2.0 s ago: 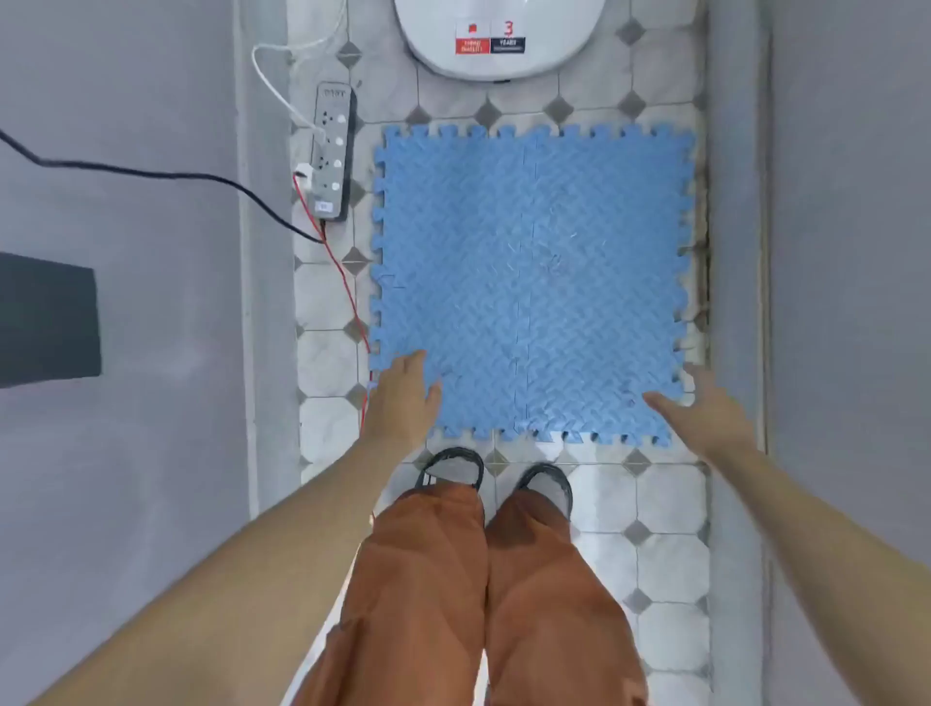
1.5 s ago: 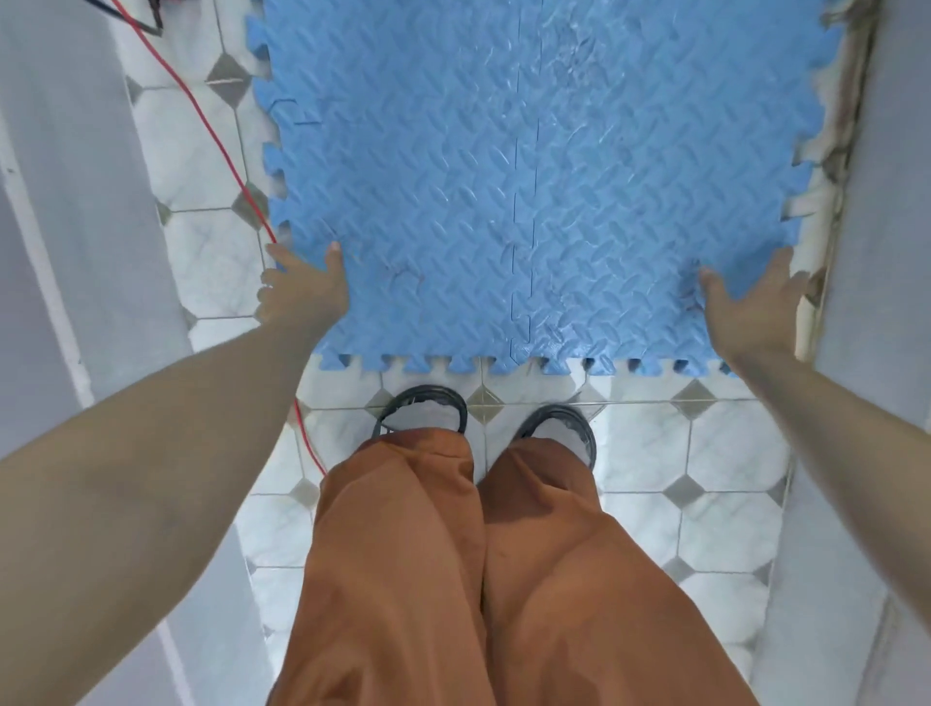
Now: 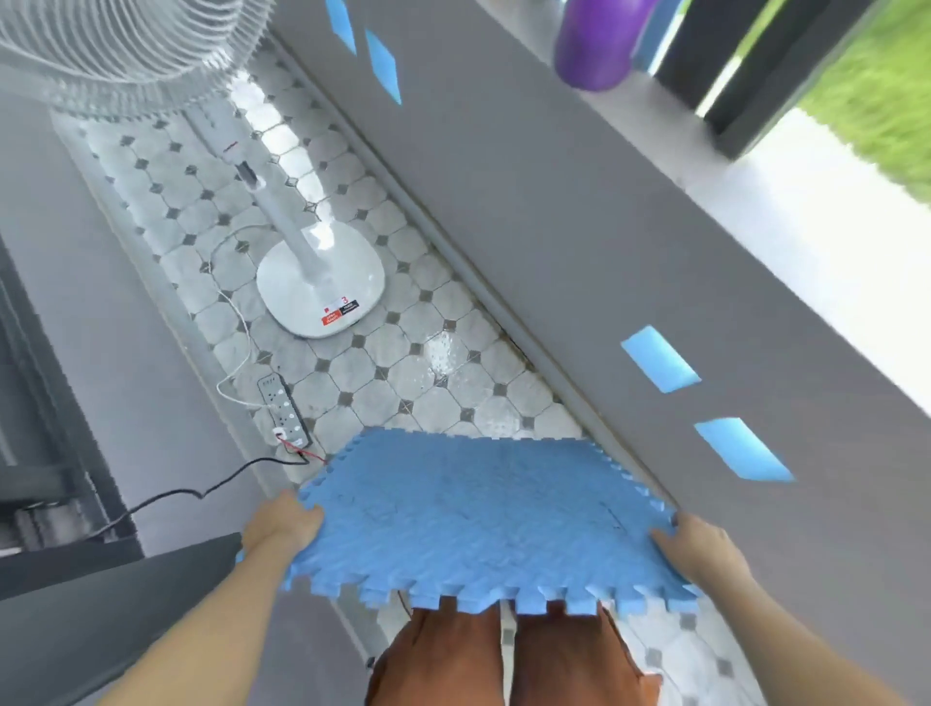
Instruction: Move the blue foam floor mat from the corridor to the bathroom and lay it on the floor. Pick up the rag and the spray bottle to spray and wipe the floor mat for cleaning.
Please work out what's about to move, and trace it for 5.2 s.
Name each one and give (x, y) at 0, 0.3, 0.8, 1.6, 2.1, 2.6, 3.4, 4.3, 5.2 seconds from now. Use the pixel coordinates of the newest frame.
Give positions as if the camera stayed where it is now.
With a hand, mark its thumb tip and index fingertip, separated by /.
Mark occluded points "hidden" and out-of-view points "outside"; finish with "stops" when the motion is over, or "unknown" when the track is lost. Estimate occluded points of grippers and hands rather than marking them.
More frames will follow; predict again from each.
blue foam floor mat: (477, 502) (585, 564) outside outside outside outside outside stops
left hand: (311, 511)/(295, 509) (428, 486)/(415, 461) (800, 704)/(781, 637) outside outside outside outside unknown
right hand: (659, 533)/(676, 529) outside outside outside outside outside outside unknown

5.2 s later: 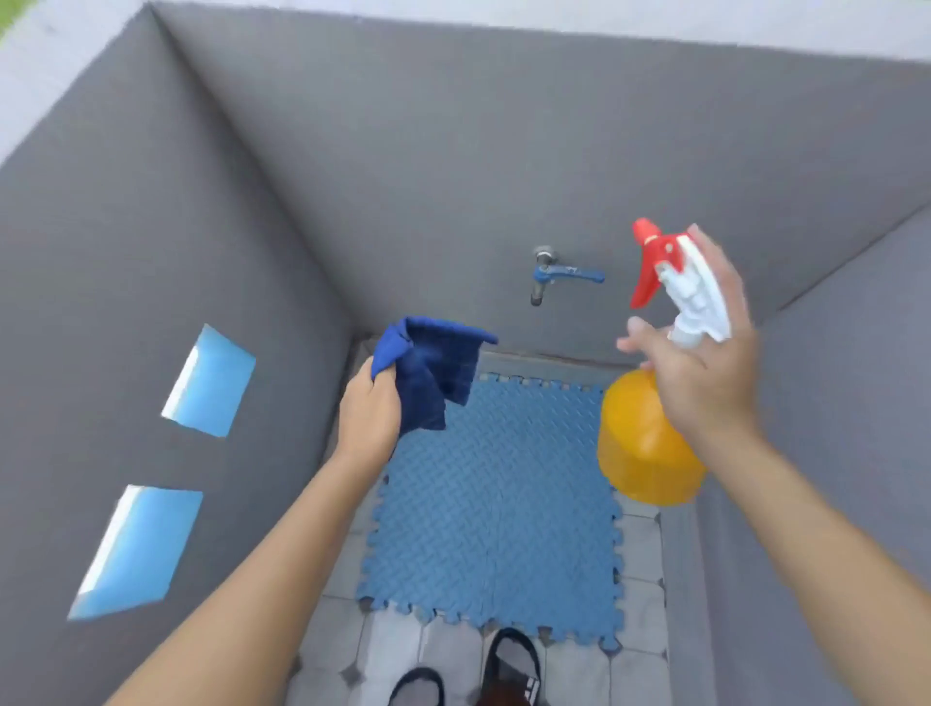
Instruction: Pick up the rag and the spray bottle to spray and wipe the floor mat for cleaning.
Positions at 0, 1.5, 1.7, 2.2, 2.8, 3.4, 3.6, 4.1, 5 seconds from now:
dark blue rag: (429, 371) (422, 525) (423, 520) (422, 519) (422, 520) (424, 517) (424, 518) (425, 518) (403, 514)
yellow spray bottle with red and white trigger: (662, 396) (507, 538) (507, 536) (502, 542) (506, 552) (559, 582) (567, 597) (565, 621) (509, 659)
left hand: (388, 352)/(409, 355) (424, 552)/(426, 517) (436, 549)/(435, 516) (434, 545)/(431, 511) (432, 545)/(431, 511) (431, 547)/(431, 512) (431, 546)/(431, 512) (431, 542)/(435, 512) (388, 518)/(394, 494)
right hand: (637, 317)/(676, 236) (477, 481)/(484, 484) (473, 477)/(482, 484) (466, 482)/(472, 486) (476, 489)/(481, 496) (557, 512)/(562, 525) (567, 523)/(572, 537) (549, 540)/(554, 560) (455, 617)/(470, 622)

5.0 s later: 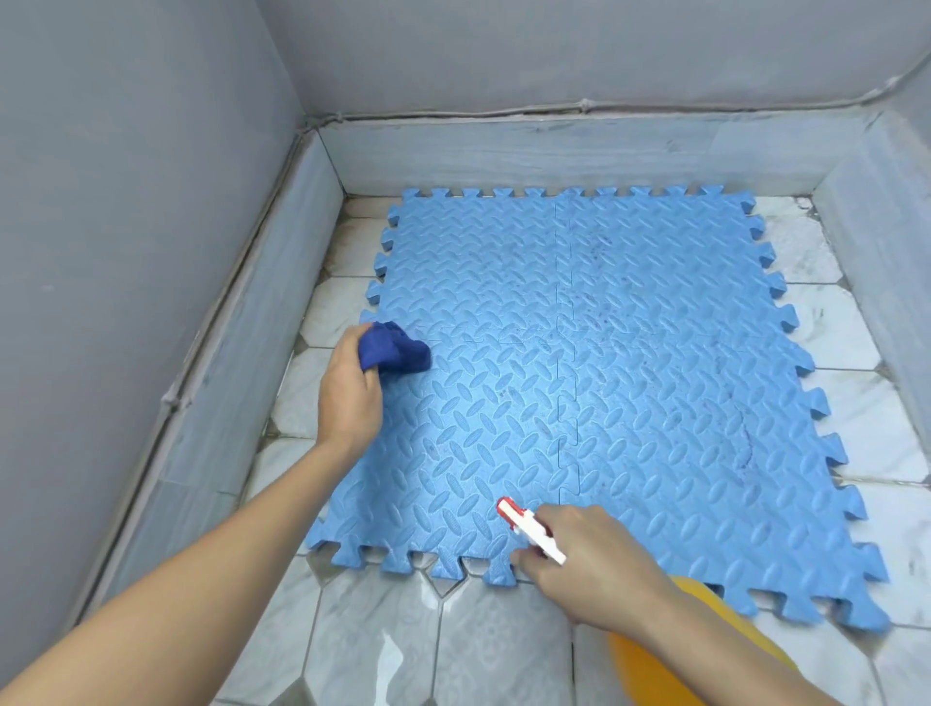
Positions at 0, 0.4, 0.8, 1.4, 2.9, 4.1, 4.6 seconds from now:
dark blue rag: (390, 351) (397, 384) (403, 385) (402, 385) (481, 415) (442, 407) (447, 359)
yellow spray bottle with red and white trigger: (662, 633) (739, 658) (832, 701) outside outside hidden hidden
left hand: (361, 365)/(373, 323) (425, 430)/(432, 384) (443, 439)/(433, 384) (438, 437)/(430, 383) (722, 449)/(729, 363) (473, 388)/(439, 337) (465, 347)/(453, 342)
right hand: (512, 545)/(548, 554) (628, 533)/(652, 543) (747, 532)/(763, 534) (837, 655)/(851, 687) outside (589, 344)/(616, 297) (613, 326)/(632, 299)

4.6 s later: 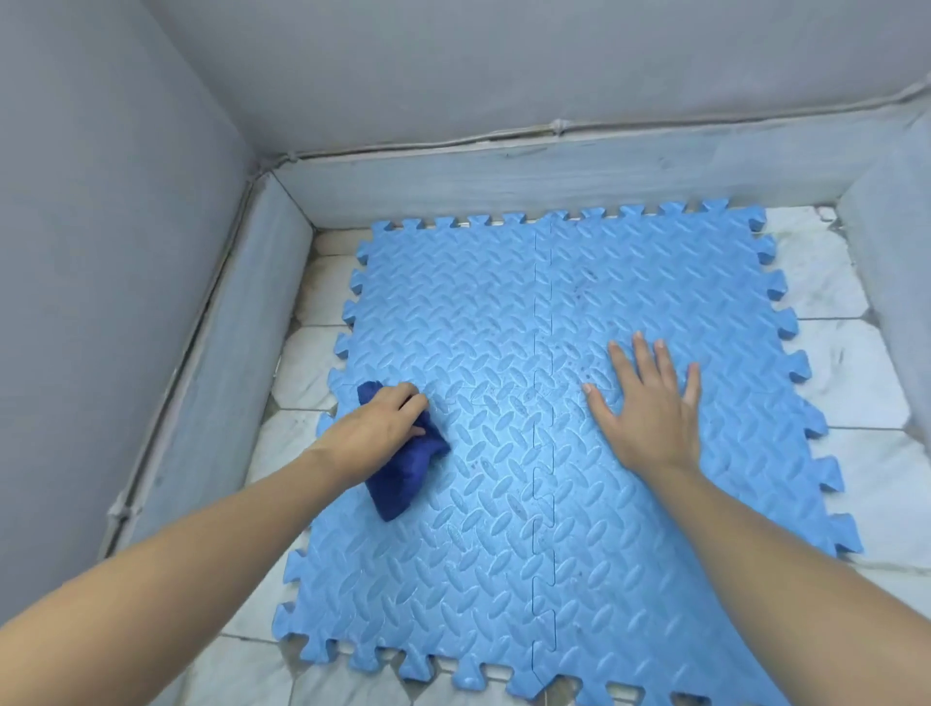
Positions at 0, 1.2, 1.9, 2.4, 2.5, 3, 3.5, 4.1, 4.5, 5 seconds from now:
dark blue rag: (402, 451) (528, 275) (499, 330) (628, 291) (657, 290) (777, 285) (653, 323) (675, 322) (550, 432) (714, 458)
left hand: (429, 422)/(421, 408) (561, 309)/(562, 273) (523, 365)/(524, 325) (640, 320)/(645, 286) (660, 316)/(673, 283) (787, 321)/(799, 288) (631, 367)/(642, 334) (680, 343)/(689, 307) (538, 468)/(542, 425) (697, 509)/(724, 468)
right hand: (594, 386)/(618, 348) (601, 385)/(622, 348) (609, 394)/(619, 351) (706, 446)/(740, 410) (707, 444)/(741, 408) (710, 446)/(746, 411) (713, 445)/(746, 409) (708, 443)/(758, 408) (727, 452)/(783, 412) (811, 603)/(848, 562)

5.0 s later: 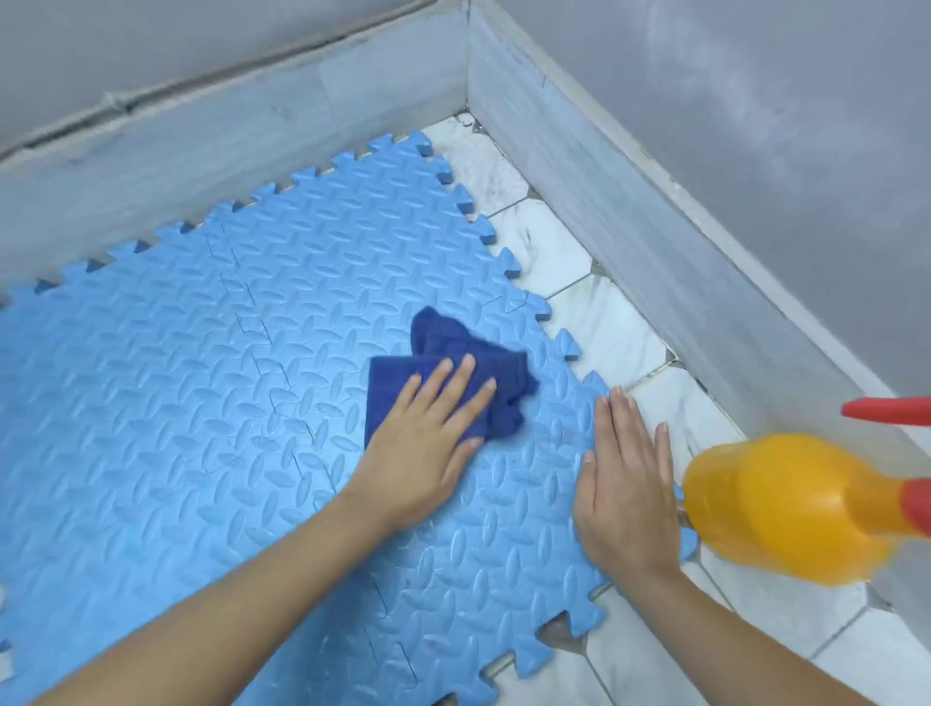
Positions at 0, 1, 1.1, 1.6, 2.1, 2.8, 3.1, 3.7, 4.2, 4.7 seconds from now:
dark blue rag: (448, 386) (88, 477) (164, 492) (57, 621) (359, 578) (523, 401) (472, 411) (337, 570) (212, 469) (221, 458)
left hand: (476, 437)/(484, 383) (100, 531)/(80, 510) (223, 511)/(199, 459) (83, 690)/(59, 632) (394, 626)/(394, 545) (567, 440)/(570, 380) (470, 442)/(478, 386) (301, 652)/(315, 572) (217, 463)/(190, 409) (219, 464)/(202, 418)
right hand: (595, 456)/(605, 402) (597, 451)/(608, 399) (595, 452)/(608, 400) (592, 452)/(608, 404) (609, 516)/(640, 458) (584, 543)/(648, 469) (584, 542)/(646, 474) (582, 539)/(637, 470) (353, 409)/(380, 333) (357, 405)/(389, 337)

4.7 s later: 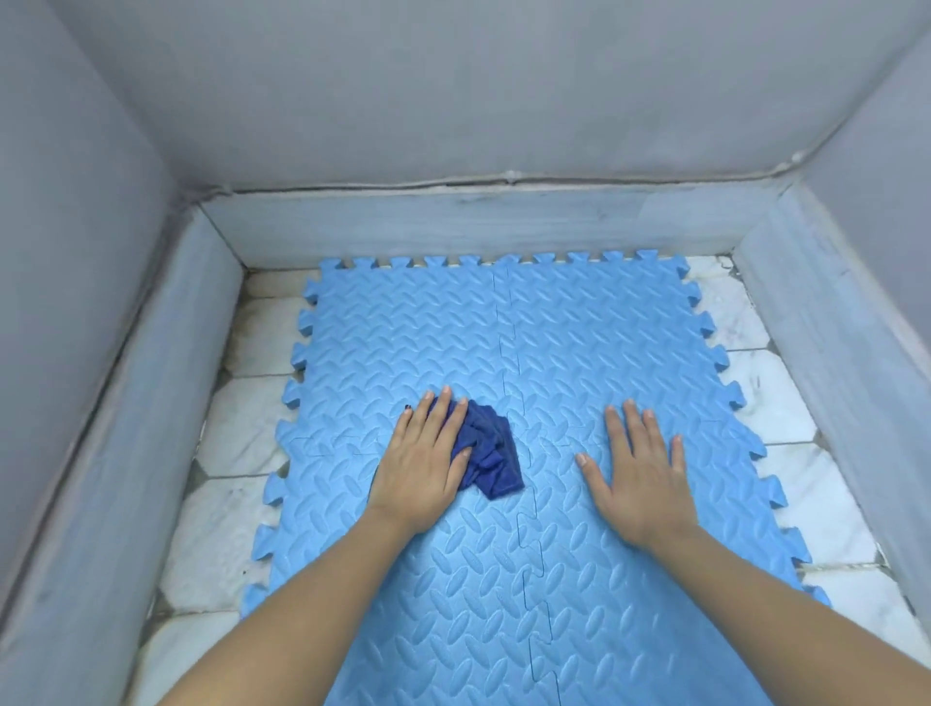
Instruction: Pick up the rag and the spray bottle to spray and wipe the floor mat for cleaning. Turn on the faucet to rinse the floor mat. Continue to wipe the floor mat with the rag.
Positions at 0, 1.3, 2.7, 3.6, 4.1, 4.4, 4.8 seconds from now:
dark blue rag: (471, 445) (431, 452) (431, 452) (431, 452) (431, 452) (444, 445) (376, 351)
left hand: (468, 449)/(457, 406) outside outside (342, 41)/outside (394, 252)/(367, 182) (502, 455)/(481, 399) (391, 324)/(368, 307)
right hand: (583, 455)/(615, 411) outside outside outside outside (595, 428)/(621, 388) (596, 431)/(622, 392)

